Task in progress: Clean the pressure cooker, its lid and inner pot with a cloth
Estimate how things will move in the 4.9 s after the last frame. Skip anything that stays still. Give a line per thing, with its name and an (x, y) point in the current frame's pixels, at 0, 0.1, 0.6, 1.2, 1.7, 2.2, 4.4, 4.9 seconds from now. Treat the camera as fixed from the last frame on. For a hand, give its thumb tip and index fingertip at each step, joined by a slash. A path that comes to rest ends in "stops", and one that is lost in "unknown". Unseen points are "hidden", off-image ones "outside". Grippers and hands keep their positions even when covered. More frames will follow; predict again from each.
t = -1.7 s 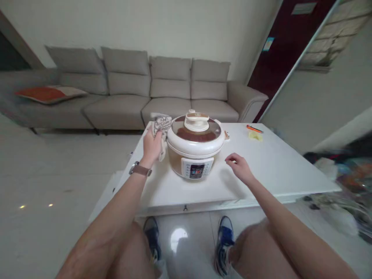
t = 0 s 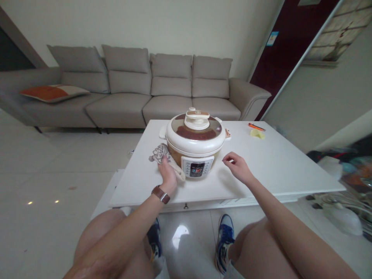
beige patterned cloth: (165, 157) (168, 156) (181, 150) (200, 172) (202, 172) (217, 194) (211, 129) (226, 119)
left hand: (164, 156)/(166, 153) (170, 156)/(167, 150) (194, 172)/(189, 162) (203, 186)/(210, 186) (203, 188)/(210, 185) (211, 175)/(219, 176) (160, 136)/(164, 137) (163, 139)/(166, 139)
right hand: (224, 161)/(224, 163) (225, 161)/(224, 163) (224, 161)/(224, 164) (230, 161)/(230, 163) (232, 160)/(231, 161) (234, 158)/(234, 160) (214, 146)/(208, 135) (226, 131)/(223, 123)

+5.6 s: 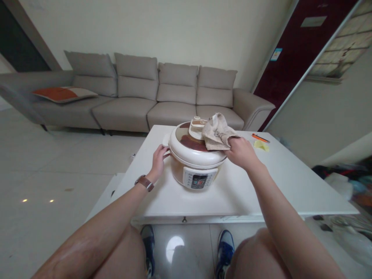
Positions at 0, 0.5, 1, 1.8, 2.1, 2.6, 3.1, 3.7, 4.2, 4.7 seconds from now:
beige patterned cloth: (217, 133) (225, 112) (196, 126) (221, 141) (220, 148) (205, 158) (228, 147) (199, 164) (189, 165) (205, 173)
right hand: (224, 146)/(222, 144) (219, 126)/(217, 120) (203, 136)/(197, 131) (227, 153)/(224, 143) (221, 161)/(221, 148) (216, 168)/(208, 160) (233, 157)/(233, 146) (204, 180)/(194, 169) (194, 179)/(181, 174) (218, 183)/(206, 180)

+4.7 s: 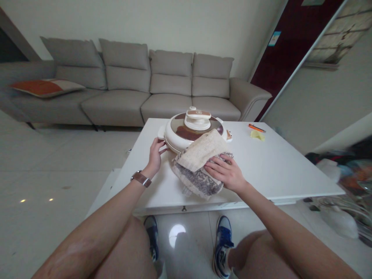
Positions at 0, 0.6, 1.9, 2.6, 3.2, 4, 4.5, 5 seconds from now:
beige patterned cloth: (202, 164) (234, 151) (188, 168) (200, 184) (206, 174) (231, 157) hidden hidden
right hand: (214, 172)/(203, 170) (233, 161)/(233, 151) (194, 182)/(184, 178) (211, 187)/(204, 187) (220, 174)/(211, 167) (229, 158)/(227, 157) unknown

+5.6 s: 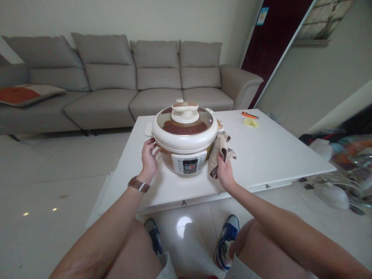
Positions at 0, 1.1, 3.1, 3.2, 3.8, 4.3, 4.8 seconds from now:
beige patterned cloth: (220, 153) hidden (222, 148) (222, 148) (219, 154) (219, 135) (214, 115)

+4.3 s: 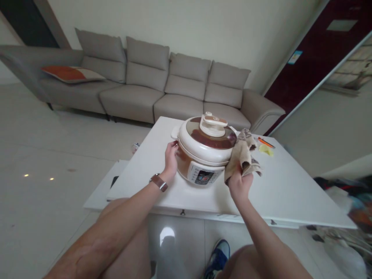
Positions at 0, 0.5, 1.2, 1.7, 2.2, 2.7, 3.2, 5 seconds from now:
beige patterned cloth: (242, 157) (241, 136) (227, 139) (233, 135) (229, 140) (228, 141) (228, 141) (240, 133)
right hand: (237, 163)/(235, 157) (234, 142)/(235, 142) (230, 155)/(223, 145) (231, 145)/(228, 147) (231, 154)/(223, 148) (231, 155)/(224, 148) (231, 156)/(223, 149) (234, 145)/(233, 143)

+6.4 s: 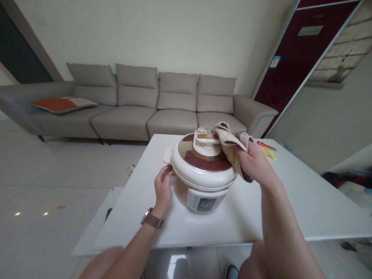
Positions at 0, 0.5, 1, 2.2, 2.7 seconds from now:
beige patterned cloth: (234, 146) (213, 142) (202, 153) (198, 182) (210, 190)
right hand: (232, 142)/(227, 140) (216, 158)/(209, 154) (216, 171)/(205, 168) (210, 203)/(202, 203) (226, 210)/(215, 205)

